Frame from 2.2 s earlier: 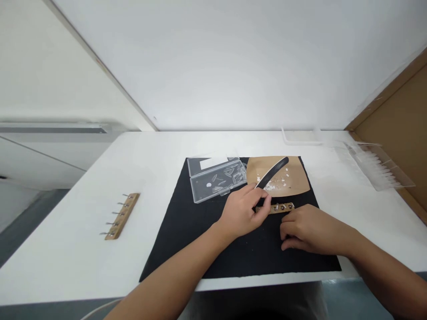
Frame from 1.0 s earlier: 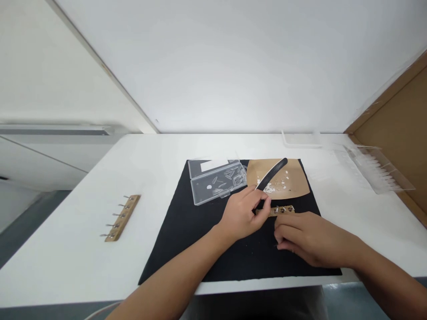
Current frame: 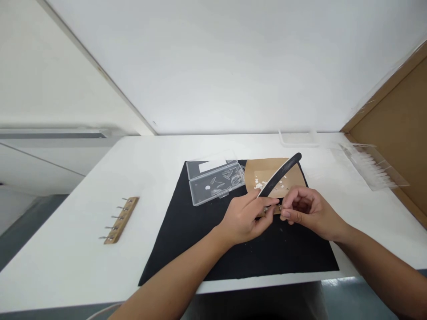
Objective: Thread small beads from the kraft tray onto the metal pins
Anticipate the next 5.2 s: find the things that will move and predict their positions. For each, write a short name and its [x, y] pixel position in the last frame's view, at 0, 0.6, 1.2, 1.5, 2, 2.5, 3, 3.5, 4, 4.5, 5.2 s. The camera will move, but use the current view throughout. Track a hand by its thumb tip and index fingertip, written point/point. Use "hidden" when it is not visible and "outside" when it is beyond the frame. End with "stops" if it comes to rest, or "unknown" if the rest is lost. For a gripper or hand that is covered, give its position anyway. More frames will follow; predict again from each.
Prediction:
clear plastic nail tip: [280, 207] [278, 208] [275, 201] [280, 192] [286, 181] [278, 179] [277, 177] [277, 177] [280, 173] [280, 173] [275, 179]
left hand: [271, 208]/[277, 202] [274, 209]/[276, 204] [272, 203]/[270, 205] [271, 199]/[276, 192] [268, 194]/[273, 184] [266, 190]/[268, 183] stops
right hand: [283, 216]/[288, 211] [279, 216]/[283, 210] [282, 203]/[275, 204] [285, 196]/[285, 199] [290, 183]/[292, 188] [279, 180]/[283, 185] [279, 177]/[283, 184] [279, 177]/[284, 185] [280, 176]/[285, 183] [279, 177]/[284, 184] [277, 178]/[282, 185]

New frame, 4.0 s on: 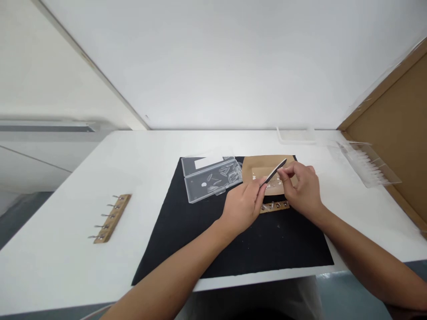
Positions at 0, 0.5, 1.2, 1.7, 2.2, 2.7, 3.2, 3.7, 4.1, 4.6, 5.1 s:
black curved nail file: [272, 173] [272, 173] [273, 173] [274, 172] [272, 173] [273, 167] [266, 166] [272, 173] [275, 174] [276, 177] [264, 167]
clear plastic nail tip: [278, 171] [278, 170] [273, 177] [272, 177] [270, 180] [270, 185] [270, 188] [275, 192] [275, 197] [276, 198] [266, 188]
left hand: [265, 188]/[266, 180] [265, 188]/[266, 179] [265, 187]/[266, 179] [265, 187]/[266, 179] [265, 187]/[266, 179] [261, 186]/[267, 181] [266, 190]/[272, 188] [274, 195]/[276, 194] [275, 198]/[275, 200] [277, 200]/[275, 205] [265, 190]/[269, 191]
right hand: [278, 174]/[283, 181] [277, 174]/[281, 181] [275, 175]/[279, 182] [275, 176]/[279, 183] [275, 177]/[279, 184] [275, 186]/[282, 193] [279, 190]/[277, 194] [280, 195]/[281, 200] [277, 195]/[286, 205] [274, 202]/[275, 195] [284, 212]/[283, 200]

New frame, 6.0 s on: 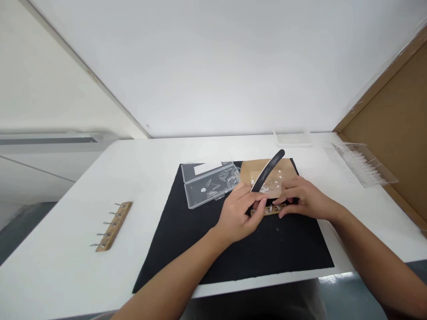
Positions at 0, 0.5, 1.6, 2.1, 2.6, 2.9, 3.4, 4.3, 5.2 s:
black curved nail file: [266, 171] [267, 172] [219, 156] [215, 166] [217, 165] [217, 155] [259, 170] [273, 170] [274, 176]
clear plastic nail tip: hidden hidden hidden hidden hidden [229, 171] [267, 188] [280, 178] [277, 178]
left hand: [264, 200]/[269, 201] [264, 201]/[270, 201] [229, 172]/[230, 175] [225, 181]/[222, 181] [223, 182]/[222, 186] [228, 174]/[228, 178] [266, 188]/[264, 194] [263, 193]/[270, 179] [265, 194]/[273, 178]
right hand: [279, 217]/[275, 206] [278, 217]/[276, 207] [277, 210]/[285, 211] [278, 210]/[283, 211] [279, 210]/[283, 210] [279, 201]/[281, 201] [268, 196]/[270, 188] [284, 179]/[283, 179] [279, 180]/[284, 185]

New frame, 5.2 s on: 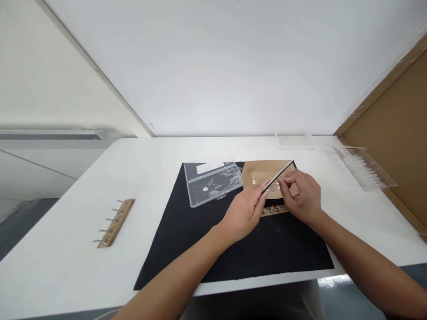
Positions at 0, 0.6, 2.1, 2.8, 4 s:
clear plastic nail tip: [279, 179] [285, 171] [279, 172] [280, 171] [273, 178]

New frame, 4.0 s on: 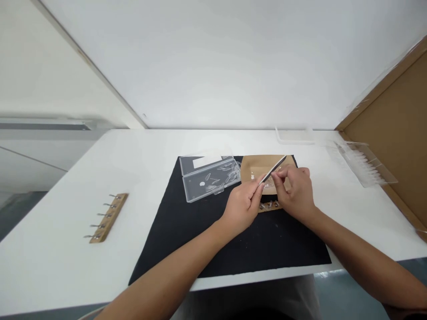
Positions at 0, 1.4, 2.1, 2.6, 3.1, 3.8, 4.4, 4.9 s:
black curved nail file: [272, 171] [272, 171] [266, 168] [266, 167] [270, 172] [273, 176] stops
clear plastic nail tip: [272, 173] [274, 173] [272, 179] [269, 186] [269, 189] [271, 190] [273, 193] [272, 194]
left hand: [264, 185]/[270, 178] [264, 186]/[271, 178] [259, 183]/[263, 167] [261, 186]/[267, 183] [265, 190]/[270, 186] [267, 190]/[274, 187] [271, 194]/[276, 194] [270, 195]/[274, 197]
right hand: [276, 171]/[281, 178] [278, 171]/[283, 179] [275, 179]/[286, 185] [274, 186]/[277, 192] [278, 191]/[272, 197] [278, 192]/[276, 199] [277, 193]/[277, 199] [269, 193]/[274, 189]

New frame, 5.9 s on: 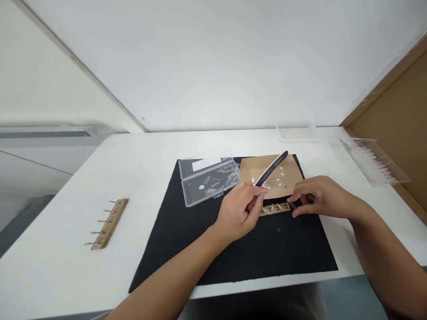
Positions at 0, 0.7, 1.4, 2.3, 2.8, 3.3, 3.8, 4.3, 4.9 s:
black curved nail file: [270, 171] [271, 172] [270, 173] [270, 173] [270, 172] [269, 172] [269, 172] [261, 166] [260, 166]
left hand: [262, 195]/[269, 194] [262, 199]/[270, 198] [261, 199]/[270, 199] [261, 199]/[269, 198] [261, 199]/[269, 199] [260, 199]/[268, 199] [261, 197]/[268, 197] [253, 190]/[259, 191] [254, 191]/[259, 191]
right hand: [293, 216]/[292, 204] [288, 214]/[290, 203] [287, 212]/[290, 202] [290, 207]/[292, 205] [290, 204]/[292, 208] [288, 206]/[290, 208] [287, 207]/[296, 208] [292, 212]/[292, 200] [290, 213]/[289, 202]

